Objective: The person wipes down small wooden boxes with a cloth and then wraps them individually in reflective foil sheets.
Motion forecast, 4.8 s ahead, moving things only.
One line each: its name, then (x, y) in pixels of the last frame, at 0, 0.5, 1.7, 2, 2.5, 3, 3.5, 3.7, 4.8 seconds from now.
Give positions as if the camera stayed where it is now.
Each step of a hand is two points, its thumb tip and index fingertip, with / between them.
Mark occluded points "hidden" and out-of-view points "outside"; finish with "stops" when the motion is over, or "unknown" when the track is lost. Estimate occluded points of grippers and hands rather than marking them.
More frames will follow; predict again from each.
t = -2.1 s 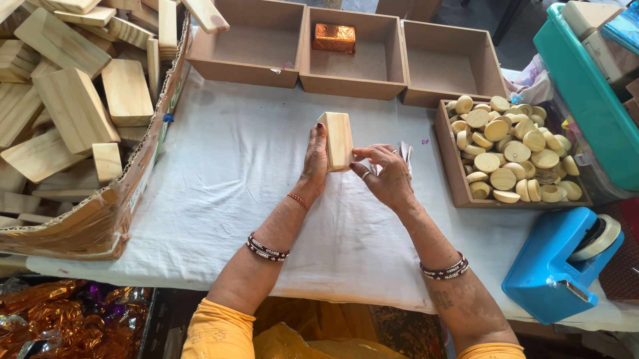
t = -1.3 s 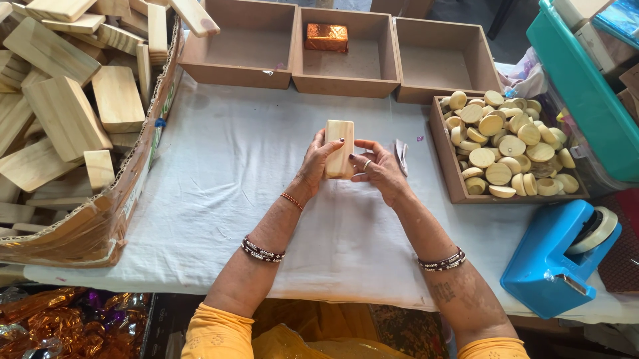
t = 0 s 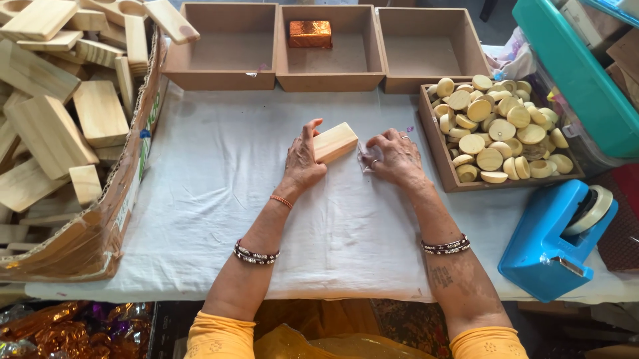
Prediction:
small wooden box: (333, 144) (327, 151) (286, 188) (285, 185) (281, 184) (292, 183) stops
small pale pink cloth: (367, 160) (389, 126) (406, 130) stops
orange and silver foil sheet: hidden hidden outside outside (5, 352) outside (276, 180) (288, 181) (339, 163)
left hand: (320, 164)/(319, 121) (315, 165)/(326, 121) (326, 221)/(316, 185) (170, 267)/(163, 254) outside (73, 287)/(61, 274) (313, 208)/(313, 192) (328, 213)/(325, 200) (258, 175)/(268, 168)
right hand: (362, 163)/(369, 146) (388, 130)/(397, 111) (343, 139)/(355, 111) (348, 128)/(357, 116) (350, 126)/(358, 121) (358, 128)/(364, 125) (367, 130)/(364, 135) (344, 152)/(340, 152) (369, 127)/(367, 124)

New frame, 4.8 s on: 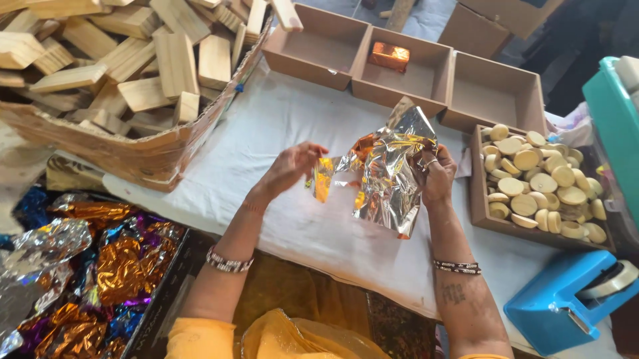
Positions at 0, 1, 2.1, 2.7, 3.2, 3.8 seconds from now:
orange and silver foil sheet: (389, 170) (402, 180) (385, 169) (380, 174) (384, 154) (382, 158)
torn orange and silver foil piece: (323, 177) (343, 123) hidden hidden hidden hidden
left hand: (318, 155)/(326, 153) (326, 132)/(327, 122) (253, 197)/(248, 186) (373, 143)/(376, 136) (365, 129)/(366, 120) (361, 130)/(363, 117)
right hand: (425, 149)/(424, 145) (422, 155)/(415, 148) (415, 154)/(418, 143) (425, 153)/(437, 135) (435, 148)/(432, 135) (422, 153)/(422, 151)

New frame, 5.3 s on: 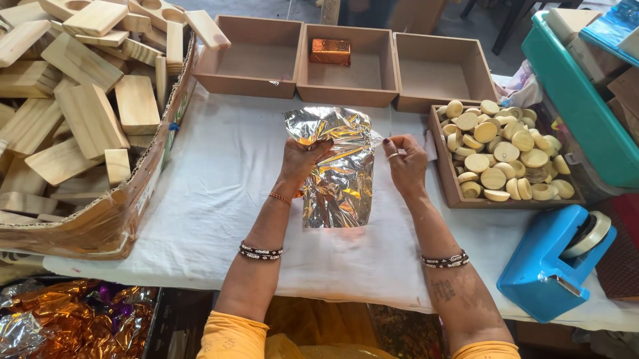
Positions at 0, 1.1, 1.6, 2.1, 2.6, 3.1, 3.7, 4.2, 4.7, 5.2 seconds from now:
orange and silver foil sheet: (334, 167) (316, 146) (325, 153) (318, 140) (303, 133) (300, 127) (304, 127) (321, 130) (320, 121) (337, 119)
clear tape scrap: (377, 138) (407, 128) (437, 128) outside outside hidden hidden hidden hidden hidden
left hand: (330, 144)/(330, 141) (298, 129)/(297, 129) (304, 132)/(303, 135) (299, 128)/(295, 127) (287, 125)/(285, 122) (288, 124)/(284, 120) (291, 124)/(286, 122) (299, 122)/(295, 122) (286, 114)/(290, 119) (287, 116)/(282, 112)
right hand: (387, 139)/(387, 143) (416, 134)/(420, 135) (447, 134)/(450, 135) outside outside (634, 305)/(637, 292) (636, 305)/outside (628, 268)/(629, 270) (350, 149)/(359, 147) (370, 134)/(367, 131)

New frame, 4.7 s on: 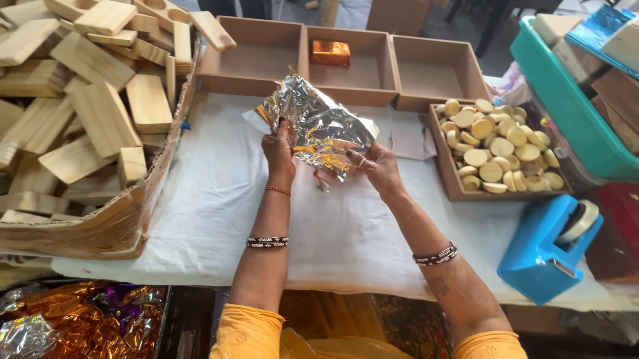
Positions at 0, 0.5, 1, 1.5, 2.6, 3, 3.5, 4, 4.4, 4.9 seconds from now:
orange and silver foil sheet: (319, 125) (336, 123) (335, 140) (342, 142) (348, 142) (340, 130) (346, 141) (346, 158) (350, 158) (354, 165)
purple and silver foil sheet: (25, 337) (25, 337) (25, 337) (25, 337) (25, 337) outside outside outside outside outside
left hand: (286, 118)/(289, 123) (287, 120)/(282, 116) (280, 123)/(273, 110) (291, 126)/(284, 111) outside (67, 342)/(47, 354) (108, 347)/(94, 348) outside (69, 330)/(32, 345) (133, 311)/(77, 342)
right hand: (349, 152)/(358, 150) (369, 138)/(366, 135) (378, 135)/(375, 134) (380, 141)/(377, 136) (377, 135)/(378, 132) (376, 134)/(376, 135) (376, 134)/(376, 134) (379, 140)/(377, 135) (380, 135)/(381, 133) (376, 140)/(379, 135)

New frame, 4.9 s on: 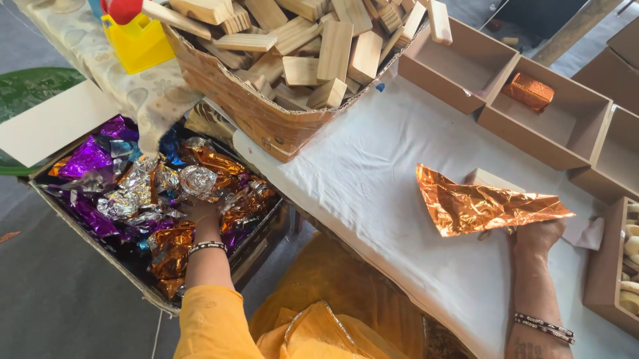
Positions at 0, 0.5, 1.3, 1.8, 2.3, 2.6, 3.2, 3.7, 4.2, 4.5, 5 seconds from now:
small wooden box: (493, 182) (493, 182) (493, 182) (493, 182) (493, 182) (493, 182) (493, 182) (493, 182) (493, 182) (503, 195) (535, 196)
orange and silver foil sheet: (481, 205) (480, 200) (468, 205) (488, 202) (456, 187) (455, 194) (463, 194) (461, 193) (453, 180) (448, 168) (453, 163)
thin orange foil scrap: (487, 225) (487, 225) (487, 225) (487, 225) (487, 225) (487, 225) (487, 225) (487, 225) (487, 225) (486, 213) (486, 196)
left hand: (227, 199)/(186, 195) (218, 186)/(172, 186) (364, 218)/(372, 202) (441, 183)/(445, 176) (427, 139)/(425, 126) (438, 136)/(444, 128) (455, 183)/(455, 171) (454, 189)/(455, 180) (445, 149)/(439, 147) (432, 145)/(427, 143) (432, 144)/(427, 138)
right hand: (524, 196)/(531, 194) (527, 194)/(529, 193) (523, 202)/(527, 200) (510, 206)/(521, 202) (516, 207)/(518, 198) (520, 203)/(521, 199) (509, 202)/(511, 195) (507, 200)/(508, 197) (533, 197)/(531, 200) (475, 206)/(511, 176) (506, 196)/(516, 196)

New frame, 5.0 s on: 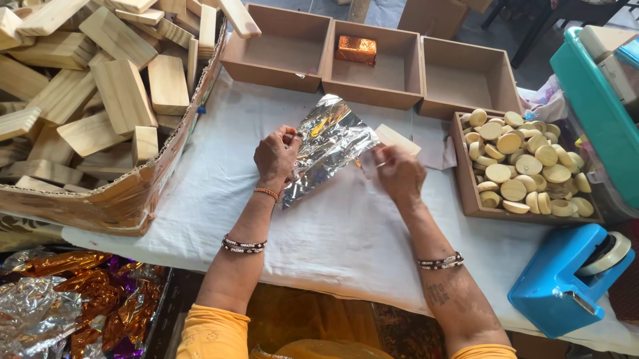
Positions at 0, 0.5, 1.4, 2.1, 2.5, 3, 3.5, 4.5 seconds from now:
orange and silver foil sheet: (327, 145) (312, 150) (310, 146) (310, 145) (312, 147) (313, 147) (333, 159) (327, 157)
thin orange foil scrap: (358, 165) (362, 158) (342, 162) (346, 215) (338, 219) hidden hidden hidden
left hand: (301, 137)/(295, 133) (347, 180)/(342, 155) (315, 139)/(315, 140) (318, 141)/(319, 143) (322, 149)/(321, 148) (326, 150)/(325, 151) (342, 177)/(344, 179) (347, 179)/(340, 148)
right hand: (382, 152)/(389, 146) (369, 163)/(373, 158) (356, 166)/(357, 161) (341, 187)/(337, 182) (348, 180)/(347, 169) (468, 336)/(460, 328) (392, 192)/(391, 184) (385, 148)/(405, 124)

